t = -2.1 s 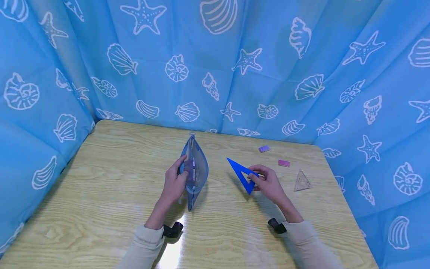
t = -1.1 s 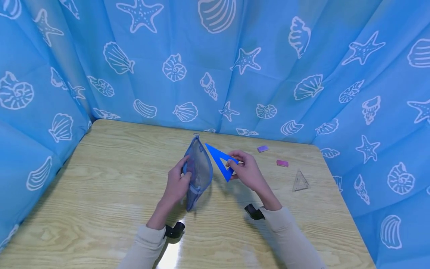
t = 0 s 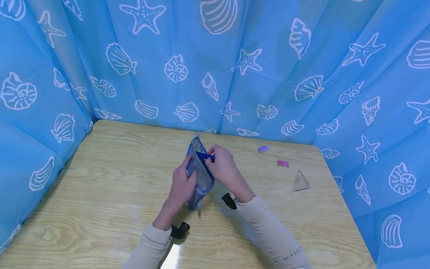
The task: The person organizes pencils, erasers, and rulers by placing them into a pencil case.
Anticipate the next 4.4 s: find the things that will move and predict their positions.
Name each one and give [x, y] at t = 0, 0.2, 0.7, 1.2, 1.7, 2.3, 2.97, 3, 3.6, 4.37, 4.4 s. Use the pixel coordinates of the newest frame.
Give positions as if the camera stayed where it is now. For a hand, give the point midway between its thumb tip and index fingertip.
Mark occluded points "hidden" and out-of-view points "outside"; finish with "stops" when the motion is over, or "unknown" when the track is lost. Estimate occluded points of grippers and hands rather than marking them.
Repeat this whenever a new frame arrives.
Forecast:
blue triangle ruler: [206, 163] [200, 171] [196, 178] stops
purple eraser: [263, 149] [263, 149] [263, 149] [263, 149] [263, 149] [263, 149] [263, 149] [263, 149] [261, 148] [254, 153] [253, 153]
right hand: [211, 156] [208, 158] [218, 160] [240, 167] [255, 163] [268, 150] [264, 153] [264, 153] [263, 149] [256, 153] [256, 154]

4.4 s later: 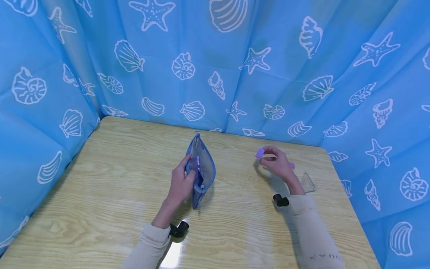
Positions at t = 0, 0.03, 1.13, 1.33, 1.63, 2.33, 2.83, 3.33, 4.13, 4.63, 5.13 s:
purple eraser: [260, 153] [259, 153] [239, 170] [235, 171] [229, 165] [208, 168] hidden hidden hidden hidden hidden
right hand: [262, 154] [262, 154] [242, 171] [238, 171] [232, 166] [212, 168] [208, 169] [225, 166] [255, 176] [278, 177] [292, 170]

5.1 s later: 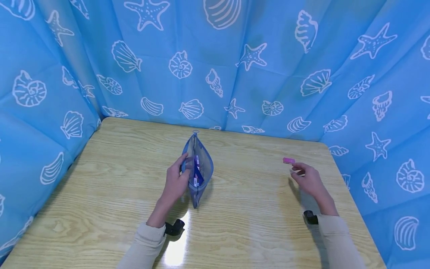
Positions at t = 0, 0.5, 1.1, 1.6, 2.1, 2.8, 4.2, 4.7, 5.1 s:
pink eraser: [288, 161] [288, 161] [286, 161] [285, 161] [277, 158] [260, 168] [237, 166] [224, 158] [215, 157]
right hand: [292, 166] [296, 162] [288, 160] [285, 161] [277, 159] [260, 169] [238, 167] [226, 158] [217, 157]

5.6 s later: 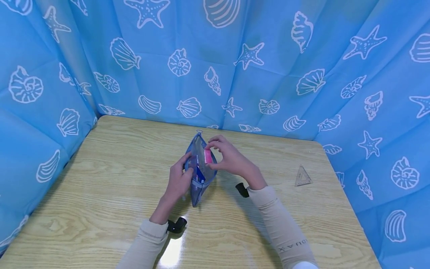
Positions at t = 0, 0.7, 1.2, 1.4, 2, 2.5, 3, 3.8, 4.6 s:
pink eraser: [208, 156] [202, 168] stops
clear triangle ruler: [302, 178] [302, 178] [302, 178] [302, 178] [302, 178] [302, 178] [301, 176] [295, 170] [288, 166]
right hand: [210, 157] [218, 153] [237, 159] [248, 161] [289, 170] [310, 174] [303, 176] [295, 172] [290, 162]

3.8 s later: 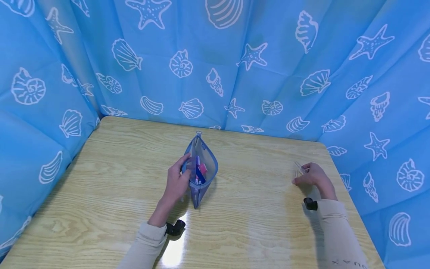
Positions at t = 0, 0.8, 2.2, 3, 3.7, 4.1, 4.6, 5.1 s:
clear triangle ruler: [299, 173] [292, 168] [279, 166] [255, 161] [224, 153] [213, 155] [206, 156] [203, 162]
right hand: [299, 173] [294, 164] [284, 161] [260, 156] [228, 147] [217, 150] [212, 149] [209, 156]

